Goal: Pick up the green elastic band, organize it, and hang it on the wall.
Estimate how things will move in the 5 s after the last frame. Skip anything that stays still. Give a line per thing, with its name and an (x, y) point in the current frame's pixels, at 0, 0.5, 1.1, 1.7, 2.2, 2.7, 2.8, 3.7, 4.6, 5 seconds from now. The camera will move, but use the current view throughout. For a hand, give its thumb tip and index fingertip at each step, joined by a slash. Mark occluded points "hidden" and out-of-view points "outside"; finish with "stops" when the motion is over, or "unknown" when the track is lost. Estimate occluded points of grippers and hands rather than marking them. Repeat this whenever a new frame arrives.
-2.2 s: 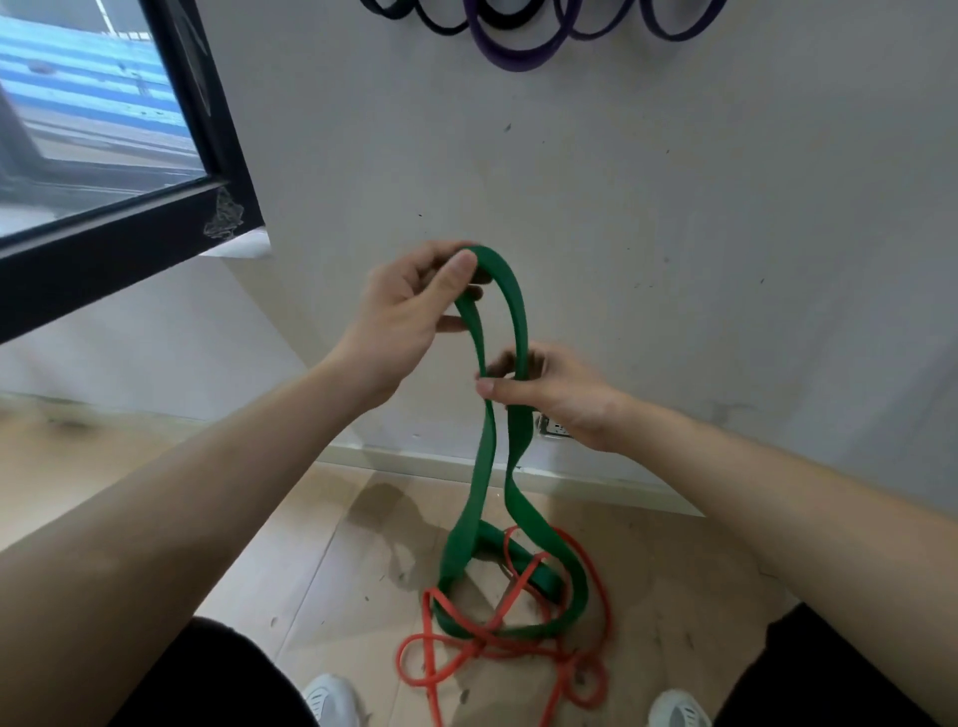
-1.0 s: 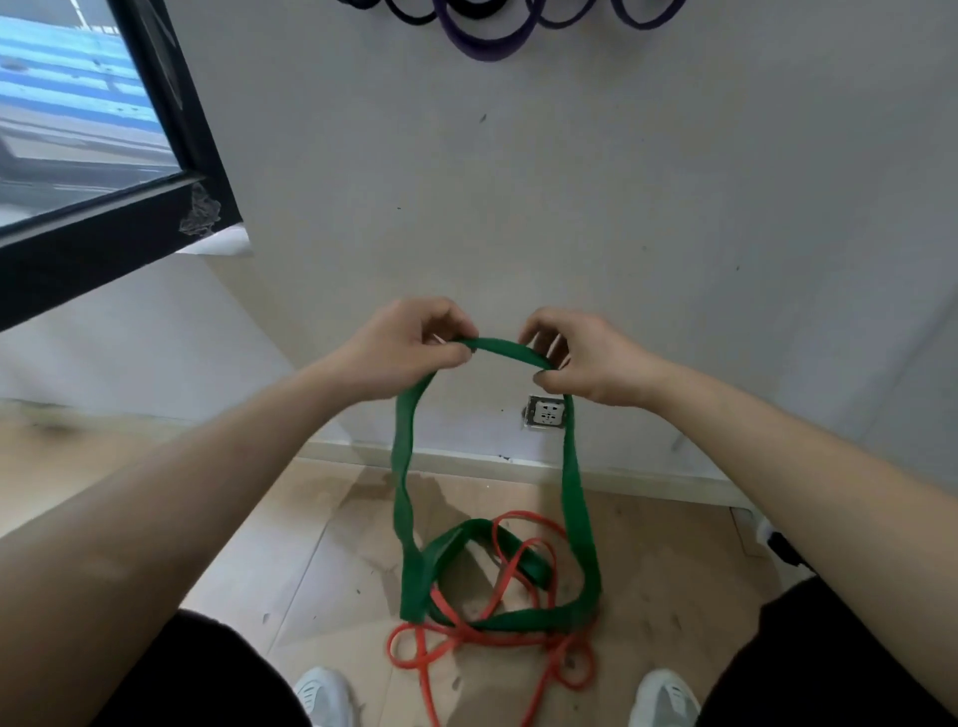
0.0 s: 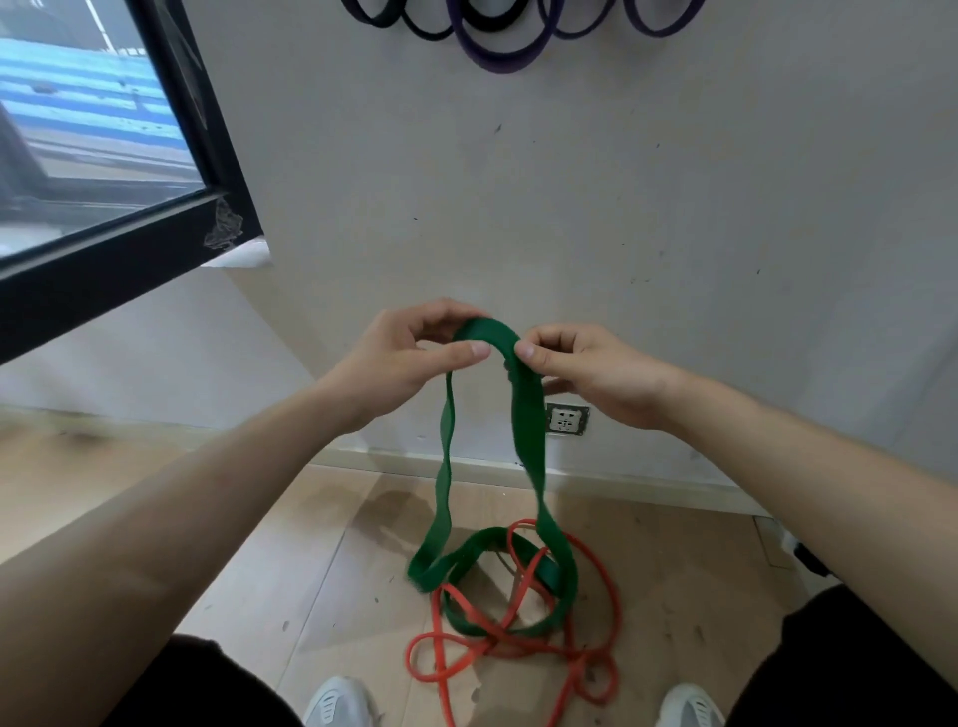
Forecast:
green elastic band: (516, 465) (500, 424) (514, 469) (526, 458) (551, 450) (545, 466) (544, 464) (584, 382) (601, 414) (556, 407)
left hand: (482, 348)/(488, 323) (440, 279)/(449, 249) (465, 393)/(495, 322) (400, 346)/(416, 328) (418, 390)/(424, 322) (510, 428)/(493, 405) (517, 425)/(496, 406) (487, 254)/(485, 238) (573, 305)/(570, 275) (462, 259)/(459, 242)
right hand: (516, 349)/(508, 369) (488, 331)/(464, 362) (498, 346)/(489, 372) (523, 381)/(501, 408) (524, 401)/(542, 374) (516, 423)/(523, 396) (522, 419)/(536, 395) (556, 331)/(577, 311) (565, 365)/(571, 343) (558, 389)/(565, 371)

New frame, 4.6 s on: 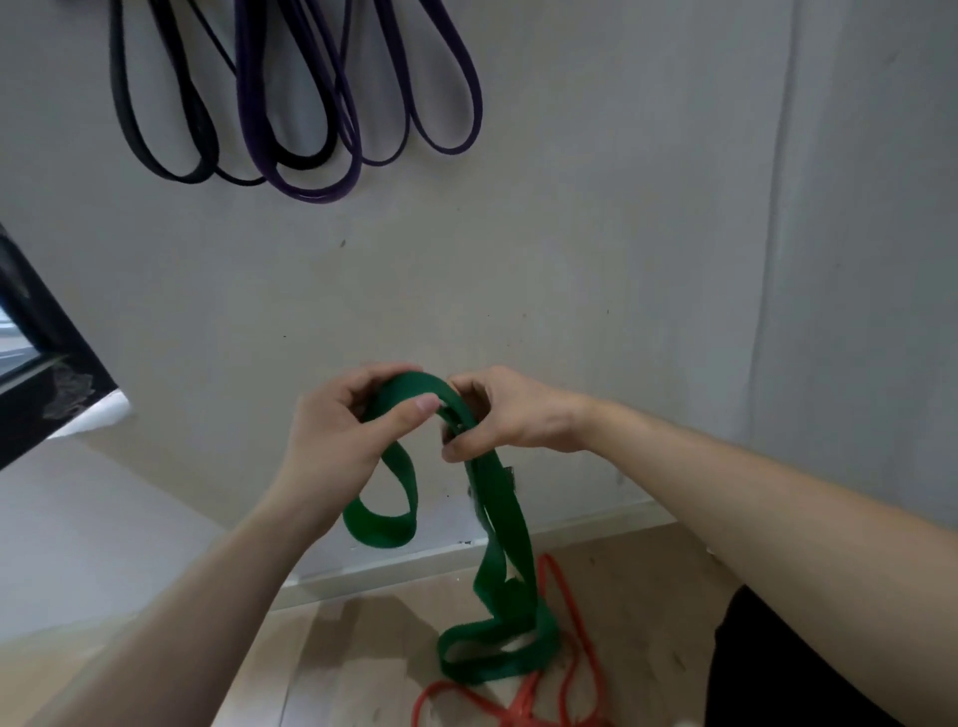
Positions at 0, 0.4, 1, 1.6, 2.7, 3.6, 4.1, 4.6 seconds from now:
green elastic band: (491, 495) (451, 497) (435, 557) (414, 533) (376, 555) (333, 570) (328, 569) (367, 572)
left hand: (433, 401)/(424, 373) (317, 382)/(312, 366) (381, 517)/(379, 485) (352, 430)/(344, 418) (371, 461)/(356, 456) (307, 436)/(292, 437) (302, 458)/(287, 452) (329, 456)/(324, 434)
right hand: (450, 454)/(450, 431) (455, 474)/(456, 455) (427, 468)/(423, 446) (422, 506)/(430, 483) (421, 505)/(422, 492) (335, 531)/(333, 512) (390, 527)/(395, 503) (356, 519)/(347, 496)

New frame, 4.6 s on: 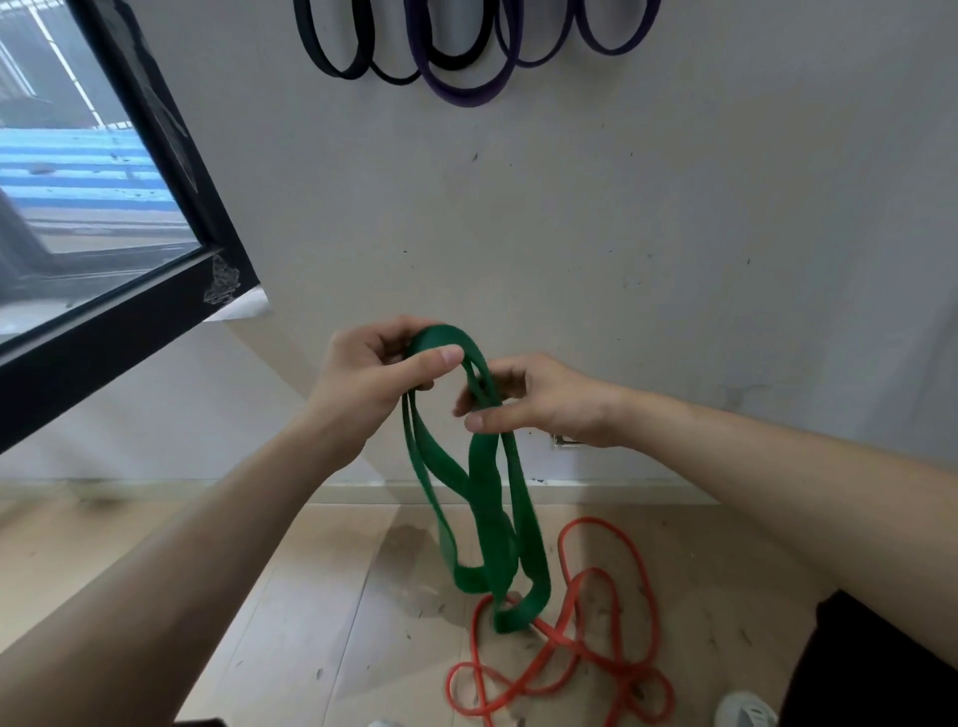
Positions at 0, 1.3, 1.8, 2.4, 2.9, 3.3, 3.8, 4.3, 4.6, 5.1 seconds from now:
green elastic band: (479, 472) (550, 498) (501, 400) (511, 422) (530, 432) (521, 421) (476, 424) (515, 454) (489, 444) (452, 432)
left hand: (461, 357)/(454, 338) (531, 386)/(520, 380) (437, 388)/(432, 376) (485, 435)/(471, 421) (537, 383)/(524, 366) (502, 343)/(497, 335) (464, 421)/(453, 395) (523, 382)/(514, 355) (498, 347)/(491, 328) (433, 319)/(428, 301)
right hand: (471, 424)/(462, 403) (544, 448)/(542, 432) (577, 414)/(568, 387) (542, 342)/(529, 309) (546, 340)/(531, 303) (567, 463)/(563, 451) (568, 357)/(552, 326) (535, 386)/(520, 343) (567, 450)/(551, 433) (512, 441)/(523, 401)

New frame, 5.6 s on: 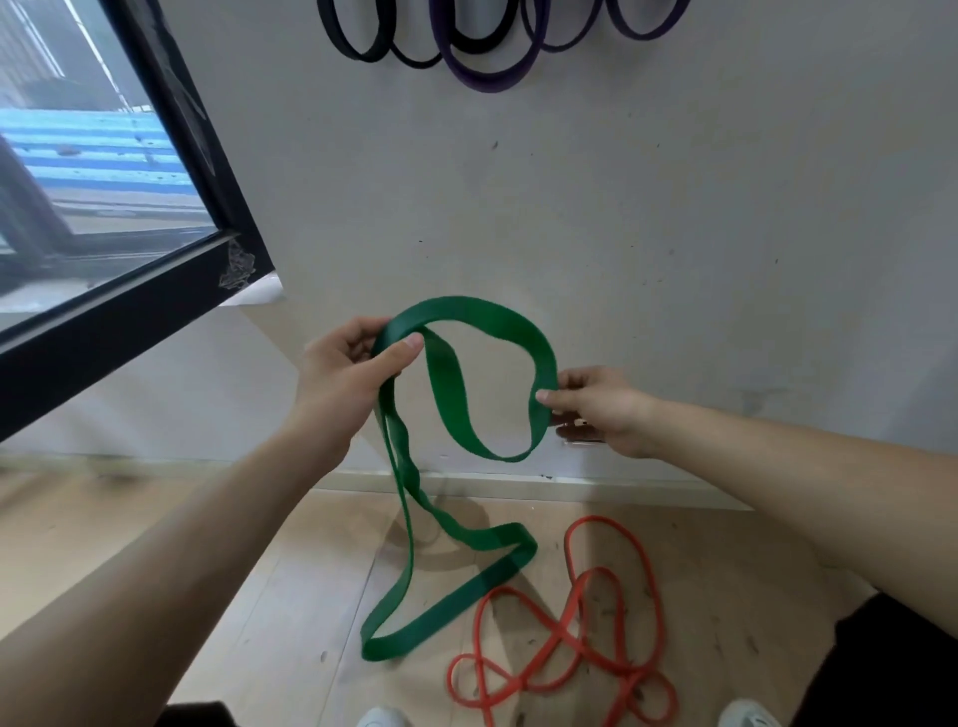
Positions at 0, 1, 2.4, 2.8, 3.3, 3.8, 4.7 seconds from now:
green elastic band: (442, 435) (439, 496) (566, 389) (555, 429) (537, 448) (587, 417) (542, 459)
left hand: (417, 340)/(409, 329) (454, 394)/(450, 379) (530, 385)/(530, 347) (552, 350)/(548, 323) (543, 391)/(532, 341) (553, 371)/(538, 343) (538, 407)/(529, 377)
right hand: (537, 397)/(537, 399) (562, 389)/(559, 366) (685, 340)/(670, 330) (614, 420)/(597, 394) (557, 354)/(547, 330) (637, 287)/(632, 266) (553, 362)/(545, 342)

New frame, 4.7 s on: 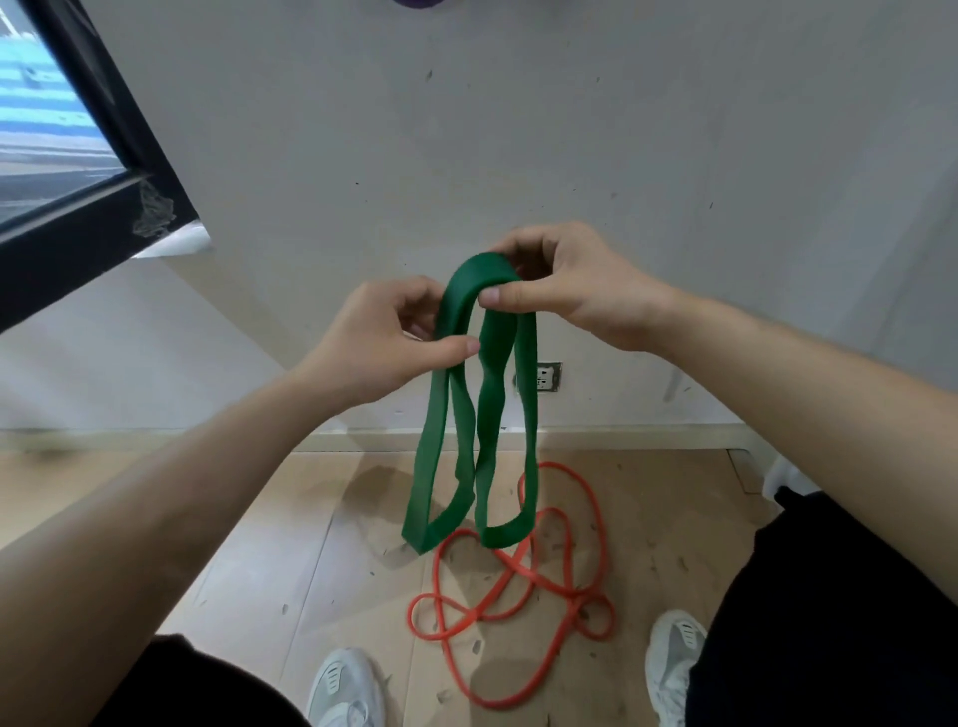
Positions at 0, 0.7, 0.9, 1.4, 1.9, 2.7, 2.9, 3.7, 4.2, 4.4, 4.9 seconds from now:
green elastic band: (479, 397) (479, 426) (475, 425) (508, 379) (502, 354) (468, 390) (470, 393) (478, 375) (517, 334) (520, 325) (514, 336)
left hand: (475, 346)/(466, 317) (477, 344)/(460, 295) (483, 353)/(473, 304) (538, 368)/(512, 303) (523, 346)/(512, 325) (506, 347)/(505, 317) (498, 358)/(498, 321) (468, 364)/(481, 308) (548, 348)/(518, 294) (555, 344)/(536, 304) (520, 322)/(522, 295)
right hand: (487, 300)/(479, 280) (490, 322)/(467, 288) (495, 323)/(467, 308) (519, 248)/(500, 225) (626, 198)/(610, 171) (509, 358)/(506, 326) (504, 342)/(512, 320) (521, 311)/(513, 285) (535, 249)/(526, 227) (558, 236)/(546, 210) (612, 364)/(603, 344)

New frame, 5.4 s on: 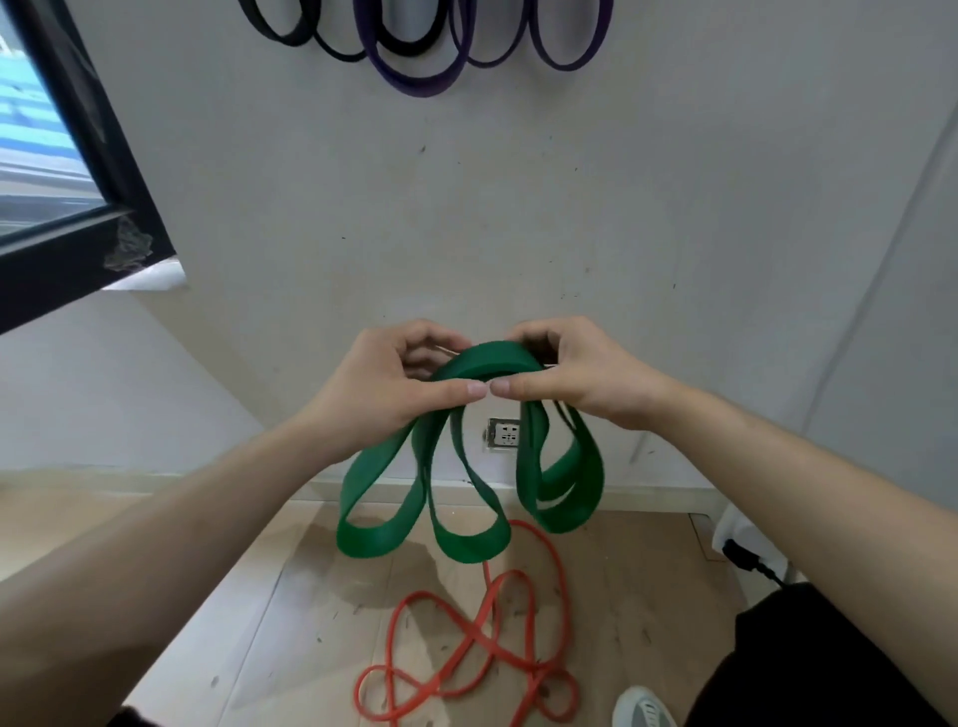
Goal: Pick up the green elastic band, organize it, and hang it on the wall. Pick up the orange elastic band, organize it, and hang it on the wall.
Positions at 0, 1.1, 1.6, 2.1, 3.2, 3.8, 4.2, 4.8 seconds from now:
green elastic band: (476, 420) (525, 377) (610, 152) outside outside outside hidden hidden
left hand: (482, 391)/(473, 351) (500, 354)/(482, 316) (610, 23)/outside outside outside (542, 293)/(547, 274) (453, 607)/(468, 595) outside
right hand: (492, 385)/(491, 367) (567, 357)/(569, 330) (681, 88)/(686, 44) outside outside (614, 271)/(618, 271) (536, 555)/(532, 544) (540, 714)/(523, 695)

